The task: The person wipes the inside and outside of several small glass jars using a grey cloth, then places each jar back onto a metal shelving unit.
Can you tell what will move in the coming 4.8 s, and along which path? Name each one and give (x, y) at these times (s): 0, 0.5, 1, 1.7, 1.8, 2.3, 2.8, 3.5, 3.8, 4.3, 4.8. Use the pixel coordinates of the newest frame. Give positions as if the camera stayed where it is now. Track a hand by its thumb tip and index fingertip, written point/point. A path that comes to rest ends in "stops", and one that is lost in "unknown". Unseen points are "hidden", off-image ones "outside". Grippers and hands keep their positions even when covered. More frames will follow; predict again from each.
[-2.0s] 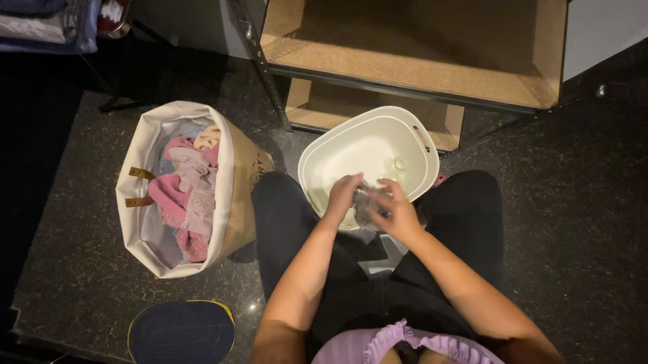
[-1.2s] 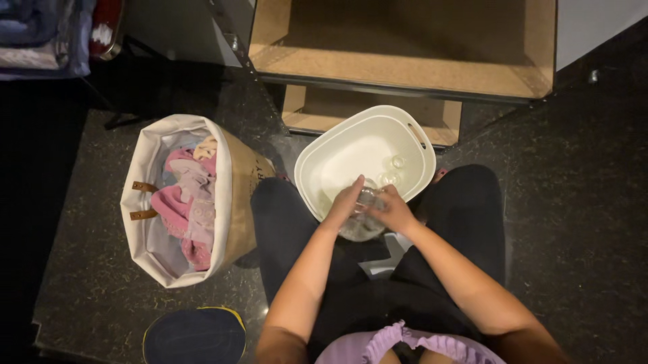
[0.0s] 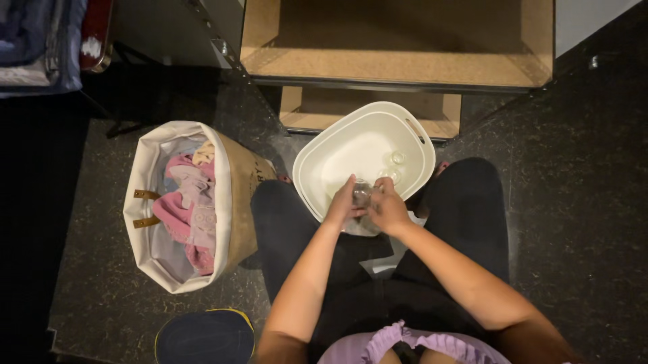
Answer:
grey cloth: (364, 217) (366, 221) (368, 225) (360, 219) (360, 220) (361, 224) (362, 217) (374, 211) (372, 213) (374, 219) (388, 200)
small glass jar: (362, 194) (361, 196) (363, 193) (360, 199) (359, 200) (355, 196) (360, 192) (363, 180) (362, 193) (363, 204) (360, 188)
left hand: (356, 171)/(354, 182) (360, 173)/(361, 178) (352, 170)/(354, 178) (358, 177)/(359, 186) (359, 176)/(359, 184) (351, 172)/(350, 182) (366, 166)/(364, 177) (375, 190)/(362, 165) (367, 175)/(366, 177) (382, 228)/(368, 192) (366, 180)/(362, 167)
right hand: (367, 212)/(371, 205) (369, 214)/(369, 203) (366, 204)/(362, 188) (362, 211)/(357, 194) (363, 214)/(355, 194) (366, 212)/(363, 197) (365, 202)/(368, 189) (378, 185)/(374, 184) (372, 196)/(374, 188) (370, 211)/(367, 201) (407, 155)/(395, 168)

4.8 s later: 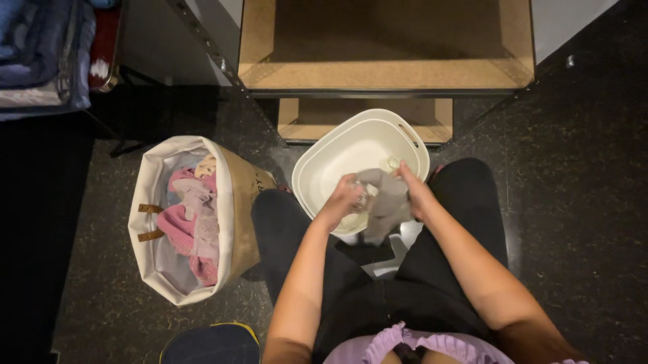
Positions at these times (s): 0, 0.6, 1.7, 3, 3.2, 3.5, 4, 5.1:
grey cloth: (386, 205) (380, 199) (364, 203) (379, 223) (378, 209) (379, 233) (367, 226) (372, 204)
small glass jar: (357, 194) (338, 183) (351, 194) (366, 196) (368, 202) (374, 195) (353, 189) (345, 180)
left hand: (363, 186)/(359, 174) (335, 171)/(330, 170) (348, 179)/(348, 196) (369, 186)/(368, 200) (363, 188)/(367, 204) (366, 187)/(370, 196) (335, 179)/(348, 195) (326, 171)/(338, 179)
right hand: (402, 161)/(392, 175) (389, 181)/(389, 183) (357, 212)/(366, 185) (376, 179)/(371, 190) (371, 185)/(369, 185) (381, 180)/(365, 191) (364, 200)/(369, 175) (373, 192)/(382, 171)

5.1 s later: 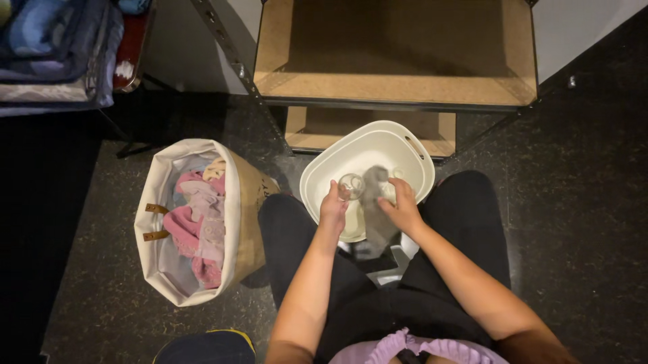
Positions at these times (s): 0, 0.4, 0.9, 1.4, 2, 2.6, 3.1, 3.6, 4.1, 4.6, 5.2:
grey cloth: (377, 212) (349, 182) (349, 182) (349, 182) (349, 182) (349, 182) (349, 182) (349, 182) (349, 182) (349, 182) (366, 182)
small glass jar: (350, 187) (370, 190) (375, 181) (383, 177) outside outside outside outside outside hidden hidden
left hand: (332, 177)/(344, 186) (348, 179)/(360, 188) (367, 181)/(373, 176) (367, 185)/(373, 181) (374, 183)/(374, 180) (374, 182)/(373, 178) (375, 186)/(375, 179) (372, 184)/(372, 178) (375, 186)/(375, 179) (343, 178)/(351, 188) (355, 195)/(360, 194)
right hand: (378, 199)/(388, 179) (361, 203)/(370, 173) (374, 182)/(377, 164) (372, 185)/(379, 164) outside outside outside stops

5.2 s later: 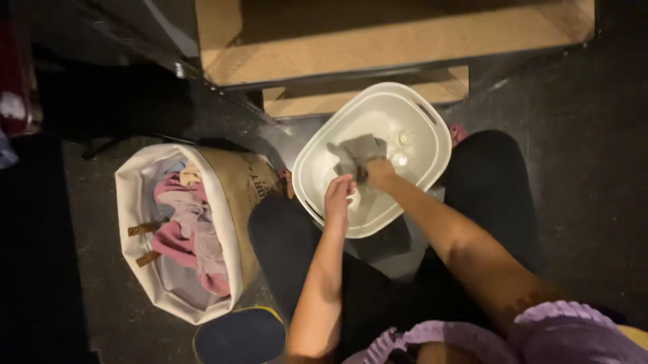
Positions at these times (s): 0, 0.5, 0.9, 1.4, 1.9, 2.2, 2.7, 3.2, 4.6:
grey cloth: (358, 155) (413, 134) (415, 162) (377, 216) (376, 210) (380, 203) (397, 158) (403, 197) (379, 222)
small glass jar: hidden hidden (362, 172) (351, 197) (356, 205) (352, 187) (356, 195) (360, 194) (367, 209)
left hand: (348, 181)/(352, 178) (373, 199)/(373, 186) (368, 180)/(360, 165) (341, 180)/(356, 186) (356, 181)/(364, 187) (334, 172)/(351, 177) (343, 176)/(355, 183) (345, 176)/(360, 186) (367, 189)/(368, 190)
right hand: (368, 181)/(368, 176) (450, 141)/(445, 145) (429, 159)/(433, 168) (380, 214)/(384, 210) (376, 229)/(368, 207) (389, 195)/(389, 195) (404, 193)/(398, 190) (426, 190)/(418, 190) (384, 221)/(382, 217)

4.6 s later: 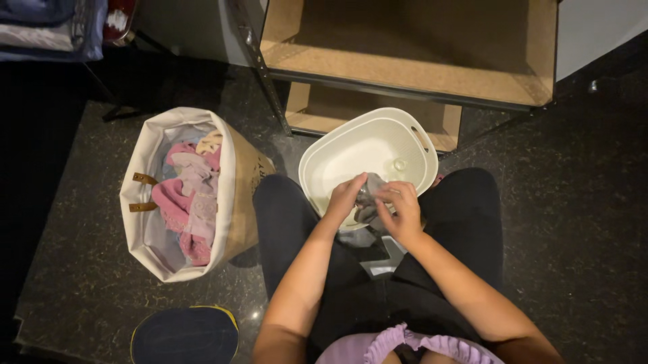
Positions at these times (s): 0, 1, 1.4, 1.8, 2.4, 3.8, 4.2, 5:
grey cloth: (372, 200) (375, 207) (371, 194) (371, 203) (372, 209) (366, 215) (374, 224) (375, 237)
right hand: (377, 198)/(376, 193) (379, 198)/(375, 186) (370, 206)/(377, 203) (375, 204)/(384, 203) (371, 200)/(385, 202) (365, 214)/(368, 209) (363, 206)/(365, 200) (367, 203)/(375, 209)

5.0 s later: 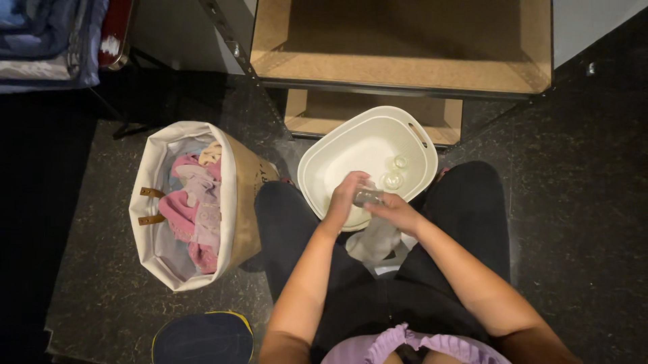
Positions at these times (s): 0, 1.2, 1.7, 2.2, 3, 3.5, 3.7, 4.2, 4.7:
grey cloth: (374, 237) (370, 233) (374, 223) (369, 219) (377, 213) (374, 216) (373, 213) (376, 214) (379, 218)
small glass jar: (367, 197) (364, 200) (366, 187) (364, 189) (371, 182) (370, 184) (368, 189) (365, 193) (365, 199)
left hand: (361, 175)/(372, 179) (364, 177)/(363, 187) (362, 174)/(364, 172) (356, 171)/(360, 178) (380, 187)/(366, 166) (382, 197)/(370, 168) (366, 173)/(365, 176) (361, 172)/(368, 177) (382, 206)/(368, 191)
right hand: (364, 202)/(372, 208) (354, 211)/(366, 209) (378, 190)/(367, 191) (364, 205)/(375, 196) (384, 183)/(377, 182) (387, 183)/(382, 186) (385, 185)/(382, 187) (381, 191)/(383, 192) (384, 191)/(380, 194)

